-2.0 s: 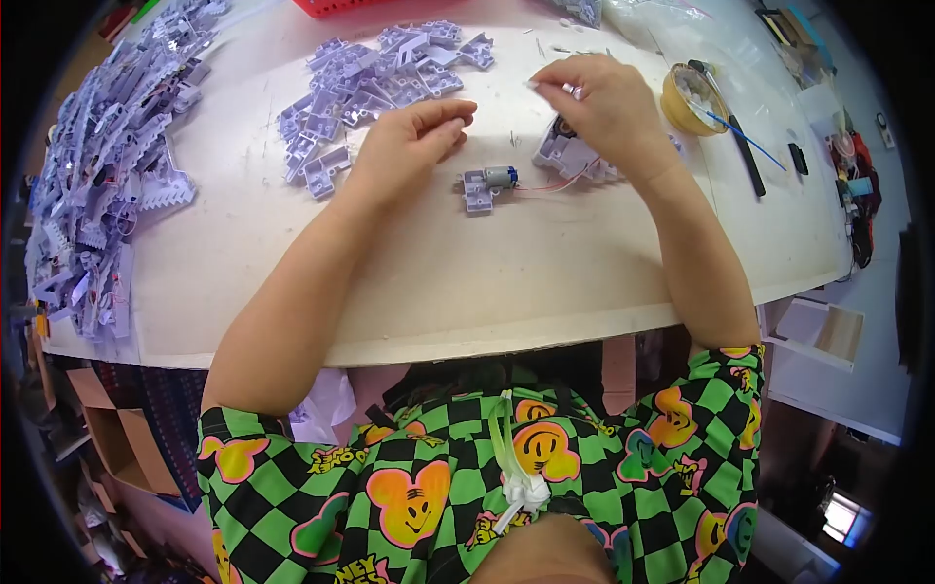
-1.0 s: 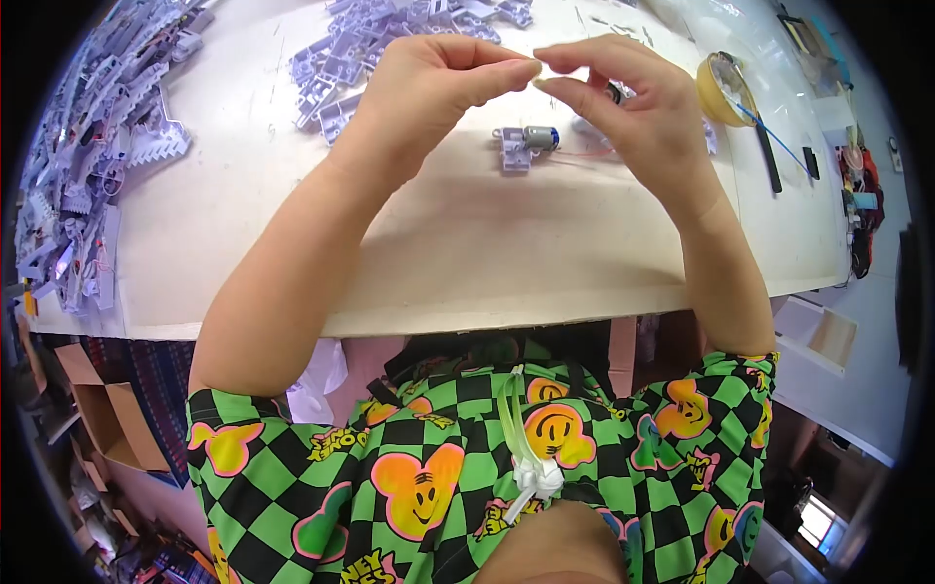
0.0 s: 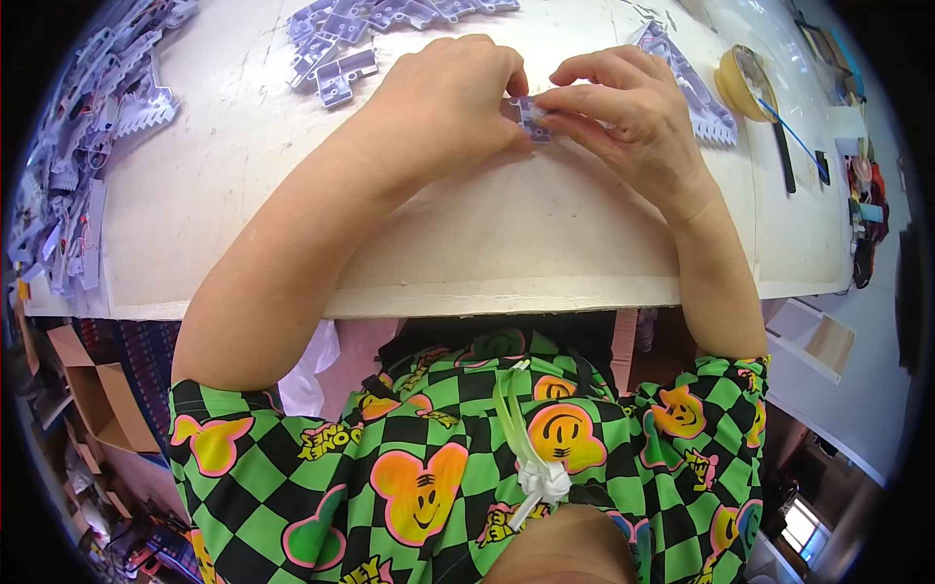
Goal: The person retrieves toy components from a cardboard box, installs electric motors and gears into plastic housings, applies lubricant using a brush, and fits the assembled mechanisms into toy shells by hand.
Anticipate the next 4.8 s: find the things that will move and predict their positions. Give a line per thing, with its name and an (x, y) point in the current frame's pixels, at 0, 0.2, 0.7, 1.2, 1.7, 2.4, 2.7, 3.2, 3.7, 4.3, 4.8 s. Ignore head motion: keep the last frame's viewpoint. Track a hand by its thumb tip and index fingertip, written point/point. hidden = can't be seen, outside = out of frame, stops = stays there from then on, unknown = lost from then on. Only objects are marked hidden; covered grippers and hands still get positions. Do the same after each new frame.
lavender gearbox housing with motor: (530, 118) (532, 118) (554, 101) (522, 110) (525, 99) (543, 92) (542, 93) (544, 88) (549, 81) stops
blue-handled brush: (790, 131) (790, 131) (790, 131) (791, 108) (797, 107) (669, 71) (661, 74) (685, 77) (686, 79) (696, 91) (700, 84)
left hand: (514, 132)/(503, 91) (512, 131)/(502, 92) (503, 129)/(499, 86) (462, 139)/(469, 95) (487, 124)/(481, 81) (508, 116)/(501, 71) (512, 118)/(501, 71) (517, 110)/(503, 65) (539, 114)/(512, 71) (538, 107)/(507, 72) (549, 116)/(520, 77)
right hand: (552, 123)/(554, 104) (555, 122)/(550, 100) (764, 164)/(755, 158) (797, 104)/(789, 97) (834, 137)/(817, 117) (722, 74)/(684, 52) (703, 73)/(668, 56) (738, 83)/(702, 59) (729, 91)/(700, 63) (719, 93)/(700, 80) (725, 97)/(698, 72)

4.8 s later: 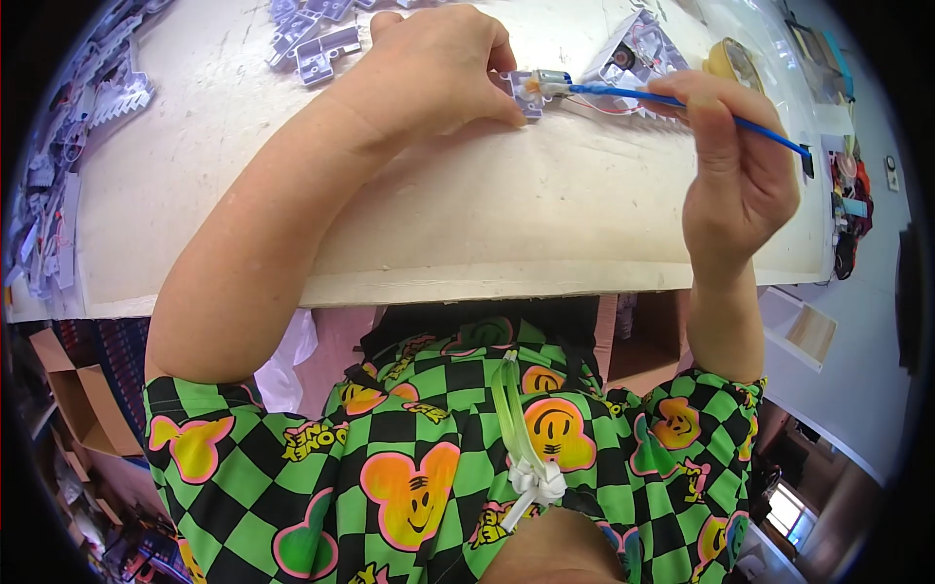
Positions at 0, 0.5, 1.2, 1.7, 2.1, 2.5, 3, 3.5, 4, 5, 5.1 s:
lavender gearbox housing with motor: (533, 89) (532, 93) (517, 112) (517, 112) (517, 112) (517, 112) (517, 112) (517, 112) (520, 113) (546, 111) (544, 109)
blue-handled brush: (668, 99) (784, 95) (780, 127) (797, 137) stops
lavender gearbox cover with disc: hidden hidden hidden hidden hidden outside (549, 41) (559, 89) (539, 101) stops
left hand: (528, 126)/(502, 87) (497, 118)/(491, 74) outside unknown
right hand: (701, 109)/(675, 84) (828, 136)/(808, 102) (788, 132)/(774, 128) (755, 167)/(746, 172) (747, 168)/(744, 172) (725, 107)/(697, 96) (594, 99)/(572, 57) (603, 112)/(600, 76) (586, 117)/(582, 82) (621, 115)/(611, 86) (633, 101)/(631, 86)

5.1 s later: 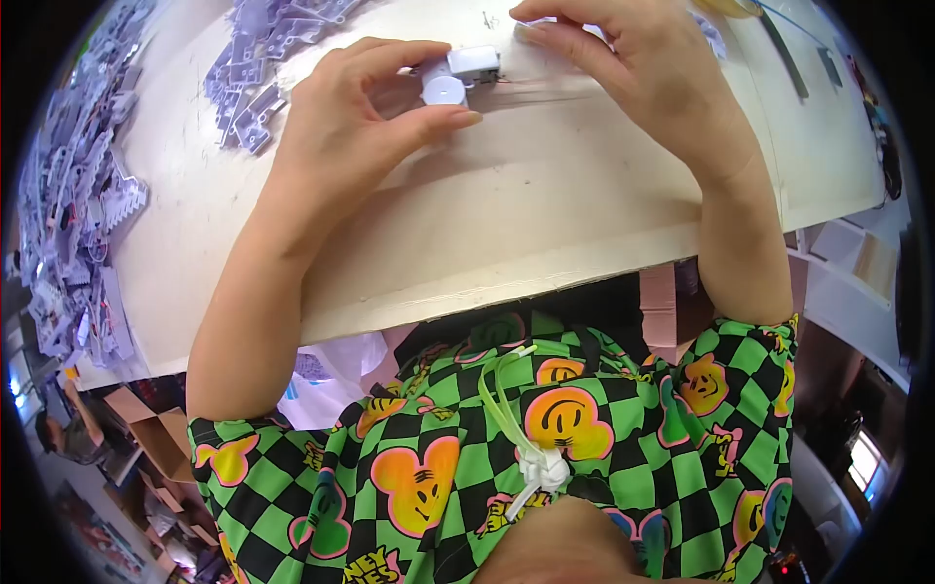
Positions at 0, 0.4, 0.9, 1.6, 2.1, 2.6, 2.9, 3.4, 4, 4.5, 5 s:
lavender gearbox housing with motor: (459, 80) (454, 80) (456, 79) (451, 76) (450, 73) (483, 103) (501, 154) (525, 191) (516, 214) (507, 185) (461, 94)
lavender gearbox cover with disc: (454, 74) (444, 72) (444, 72) (439, 74) (438, 57) (461, 76) (479, 126) (506, 153) (496, 182) (488, 159) (445, 101)
left hand: (455, 120)/(443, 54) (447, 117)/(423, 57) (456, 114)/(419, 58) (432, 114)/(412, 56) (435, 79)/(428, 58) (446, 150)/(442, 57) (462, 191)/(457, 106) (481, 235)/(477, 125) (475, 270)/(472, 161) (457, 214)/(467, 149) (440, 129)/(452, 72)
right hand: (543, 33)/(537, 19) (533, 62)/(515, 49) (520, 73)/(536, 75) (520, 71)/(499, 56) (499, 71)/(461, 28) (526, 120)/(500, 60) (537, 169)/(517, 112) (539, 239)/(542, 147) (529, 252)/(532, 165) (531, 212)/(531, 149) (645, 26)/outside

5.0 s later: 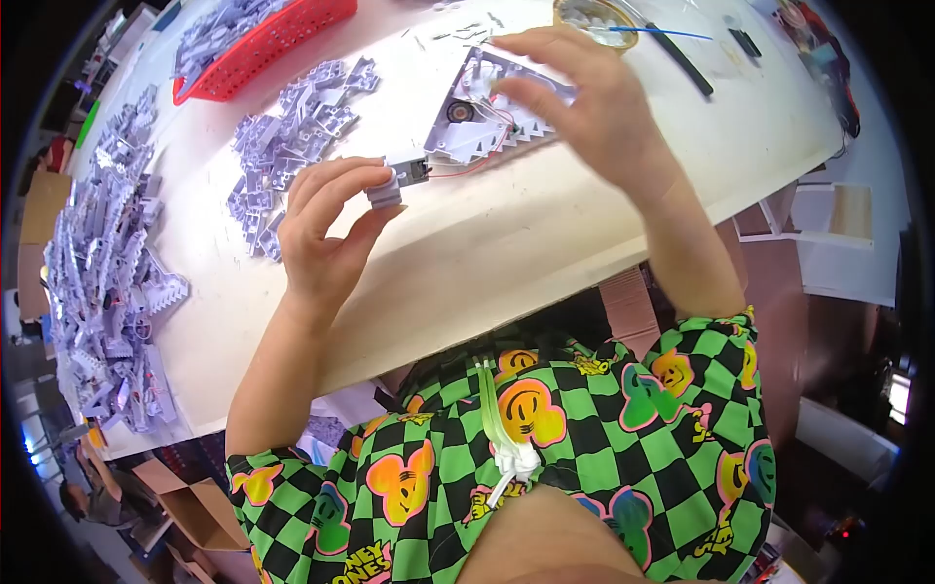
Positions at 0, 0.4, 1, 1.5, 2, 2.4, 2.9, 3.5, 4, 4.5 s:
lavender gearbox housing with motor: (397, 180) (500, 71) (506, 89) (506, 89) (465, 6) hidden hidden hidden hidden hidden
lavender gearbox cover with disc: (384, 190) (497, 67) hidden hidden hidden hidden hidden hidden hidden hidden
lavender serrated toy shell: (489, 114) (503, 118) (502, 119) (484, 107) (449, 28) outside outside hidden hidden hidden
left hand: (387, 209)/(381, 170) (490, 80)/(504, 50) (491, 107)/(514, 67) (416, 183)/(427, 155) (351, 215)/(358, 190) (366, 231)/(371, 203) (356, 231)/(361, 203) stops
right hand: (498, 91)/(504, 48) (572, 99)/(572, 84) (571, 105)/(572, 92) (571, 100)/(572, 91) (559, 18)/(564, 18) outside outside outside outside outside

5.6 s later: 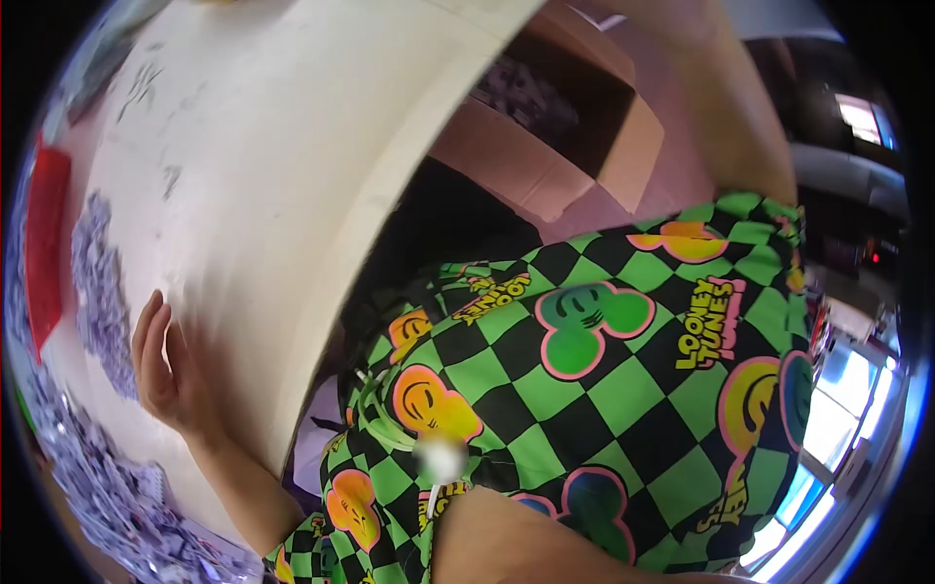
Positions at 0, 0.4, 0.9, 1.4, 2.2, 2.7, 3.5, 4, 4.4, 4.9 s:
lavender serrated toy shell: hidden hidden hidden hidden hidden (479, 4) (79, 271) (70, 265) (65, 307) (62, 297)
small motor with blue cap: hidden hidden hidden hidden hidden hidden (88, 297) (91, 260) (79, 301) (83, 290)
round black speaker: hidden hidden hidden hidden hidden hidden (86, 320) (96, 281) (90, 303) (95, 297)
left hand: (173, 326)/(167, 305) (266, 114)/(292, 88) (250, 242)/(280, 196) (95, 239)/(123, 236) (190, 275)/(204, 247) (241, 115)/(250, 100) (58, 290)/(71, 259) (70, 297)/(62, 273) (79, 303)/(64, 279) (87, 310)/(84, 285)
right hand: outside (514, 90)/(510, 86) (477, 128)/(482, 129) (418, 91)/(424, 90) unknown

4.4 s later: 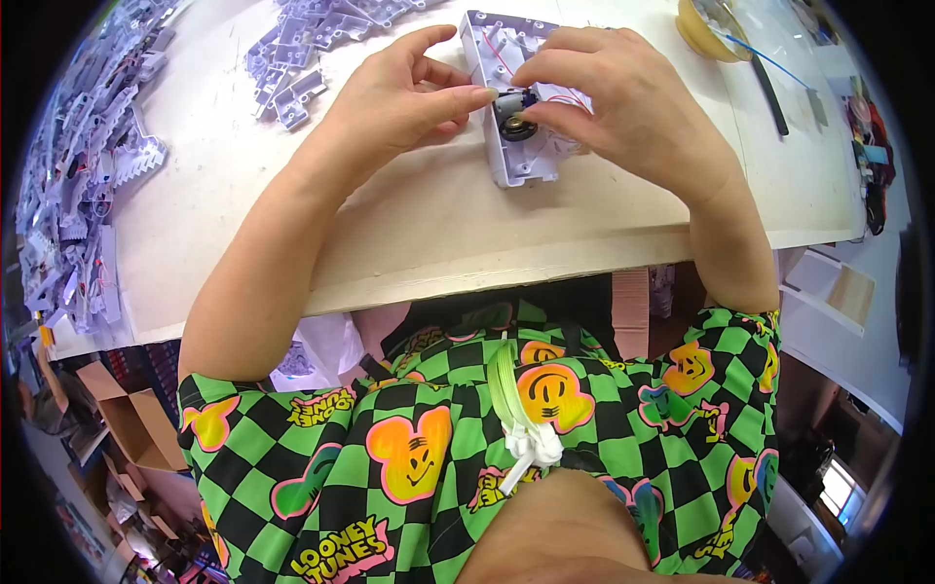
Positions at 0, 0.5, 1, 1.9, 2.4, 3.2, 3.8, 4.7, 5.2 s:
small motor with blue cap: (511, 105) (509, 103) (488, 78) (500, 93) (473, 71) (415, 36) (425, 42) (443, 62) (444, 67)
round black speaker: (517, 127) (507, 123) (507, 93) (529, 92) (566, 67) (592, 40) hidden hidden hidden
left hand: (485, 95)/(453, 43) (475, 106)/(470, 82) (474, 95)/(490, 50) (490, 115)/(500, 72) (470, 89)/(473, 56) (416, 54)/(419, 13) (428, 58)/(431, 15) (442, 73)/(450, 29) (435, 65)/(454, 41)
right hand: (539, 110)/(529, 83) (535, 113)/(538, 94) (532, 83)/(521, 45) (538, 107)/(536, 86) (569, 81)/(568, 66) (597, 42)/(587, 35) (549, 69)/(541, 44) (543, 89)/(532, 72) (535, 82)/(529, 73)

